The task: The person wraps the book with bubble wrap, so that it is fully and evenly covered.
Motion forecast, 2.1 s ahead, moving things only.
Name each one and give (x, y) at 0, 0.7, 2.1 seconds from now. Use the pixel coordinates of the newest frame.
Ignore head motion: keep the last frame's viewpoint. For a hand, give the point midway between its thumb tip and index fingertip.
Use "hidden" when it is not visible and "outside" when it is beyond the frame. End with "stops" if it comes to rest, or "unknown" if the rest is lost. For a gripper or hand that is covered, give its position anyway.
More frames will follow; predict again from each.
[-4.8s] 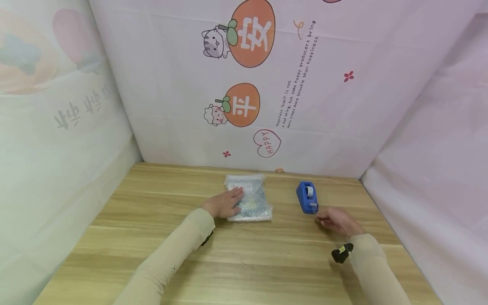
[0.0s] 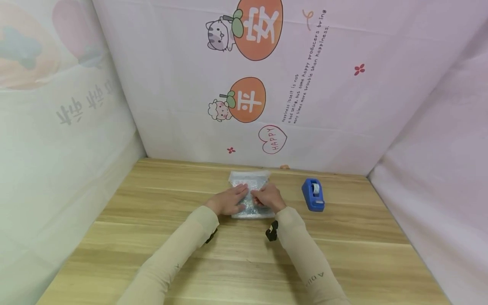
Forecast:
right hand: (257, 197) (257, 198) (262, 212)

